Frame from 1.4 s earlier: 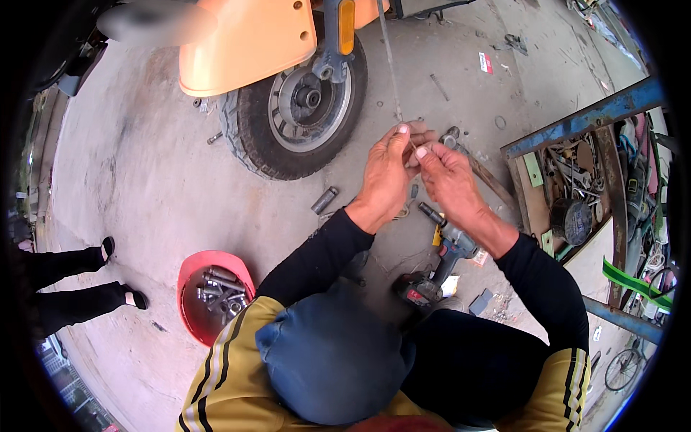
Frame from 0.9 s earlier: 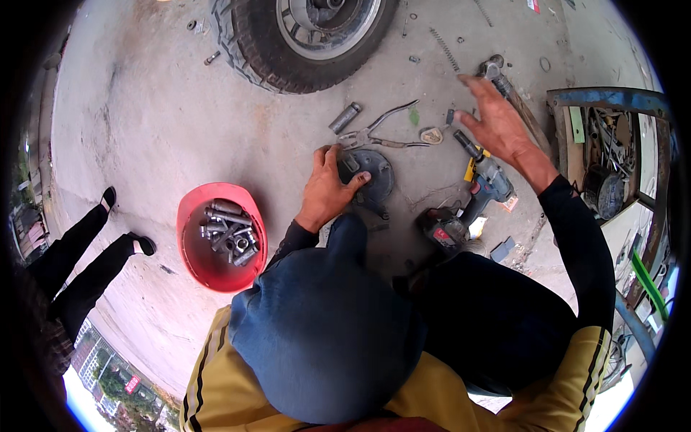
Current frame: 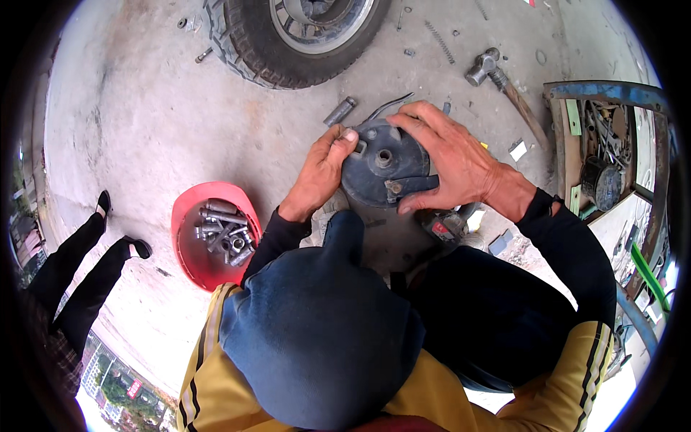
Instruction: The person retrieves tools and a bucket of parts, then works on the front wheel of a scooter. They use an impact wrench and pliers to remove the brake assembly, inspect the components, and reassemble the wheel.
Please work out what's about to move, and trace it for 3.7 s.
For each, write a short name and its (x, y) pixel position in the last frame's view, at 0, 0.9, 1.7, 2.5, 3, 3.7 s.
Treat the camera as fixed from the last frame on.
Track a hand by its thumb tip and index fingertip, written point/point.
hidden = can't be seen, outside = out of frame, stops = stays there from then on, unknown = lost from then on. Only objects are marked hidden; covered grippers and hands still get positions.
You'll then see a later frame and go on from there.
round dark drum brake plate: (384, 163) (367, 140) outside (321, 1) outside outside
left hand: (350, 132)/(360, 143) (361, 114)/(341, 117) (295, 61)/(224, 39) (263, 54)/(203, 45) (325, 121)/(315, 95) (351, 116)/(359, 99)
right hand: (408, 204)/(395, 117) (380, 187)/(359, 93) (313, 9)/outside (322, 32)/outside (444, 85)/(443, 76) (450, 149)/(446, 144)

